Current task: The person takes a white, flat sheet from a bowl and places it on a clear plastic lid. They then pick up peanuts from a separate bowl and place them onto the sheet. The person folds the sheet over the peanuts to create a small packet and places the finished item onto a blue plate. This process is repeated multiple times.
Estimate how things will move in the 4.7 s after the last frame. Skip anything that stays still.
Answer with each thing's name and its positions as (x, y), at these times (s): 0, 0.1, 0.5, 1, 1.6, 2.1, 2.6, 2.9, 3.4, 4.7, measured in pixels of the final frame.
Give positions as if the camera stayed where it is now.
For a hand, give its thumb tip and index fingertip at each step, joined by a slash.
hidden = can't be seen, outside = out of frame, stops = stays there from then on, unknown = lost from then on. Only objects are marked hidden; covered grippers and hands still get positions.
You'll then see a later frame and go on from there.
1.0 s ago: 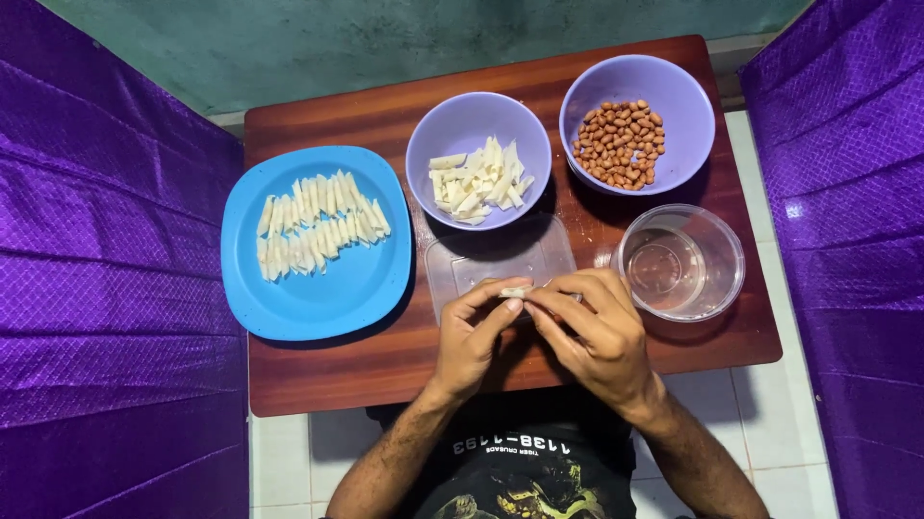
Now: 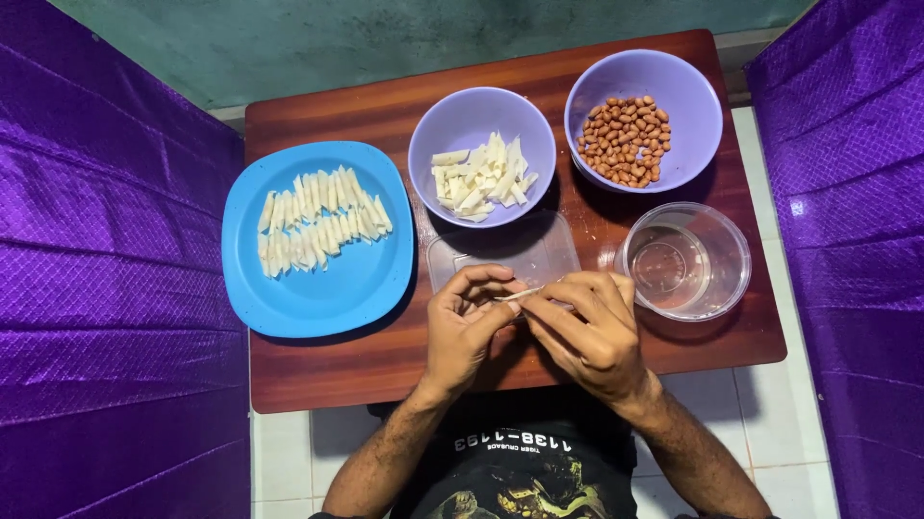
small white wrapper sheet: (515, 296) (515, 295) (517, 292) (517, 293) (523, 296) (526, 297) (518, 298) (506, 292) (494, 290) (496, 293)
left hand: (519, 303)/(507, 272) (521, 303)/(507, 271) (517, 301)/(504, 277) (514, 297)/(501, 274) (524, 300)/(508, 273) (517, 302)/(507, 277) (513, 297)/(503, 277) (505, 296)/(492, 277) (494, 295)/(493, 279) (488, 293)/(488, 285)
right hand: (528, 303)/(524, 307) (529, 301)/(524, 307) (527, 301)/(522, 301) (525, 305)/(523, 304) (534, 311)/(533, 301) (527, 313)/(529, 301) (523, 307)/(525, 302) (512, 301)/(515, 300) (496, 298)/(506, 300) (494, 306)/(500, 305)

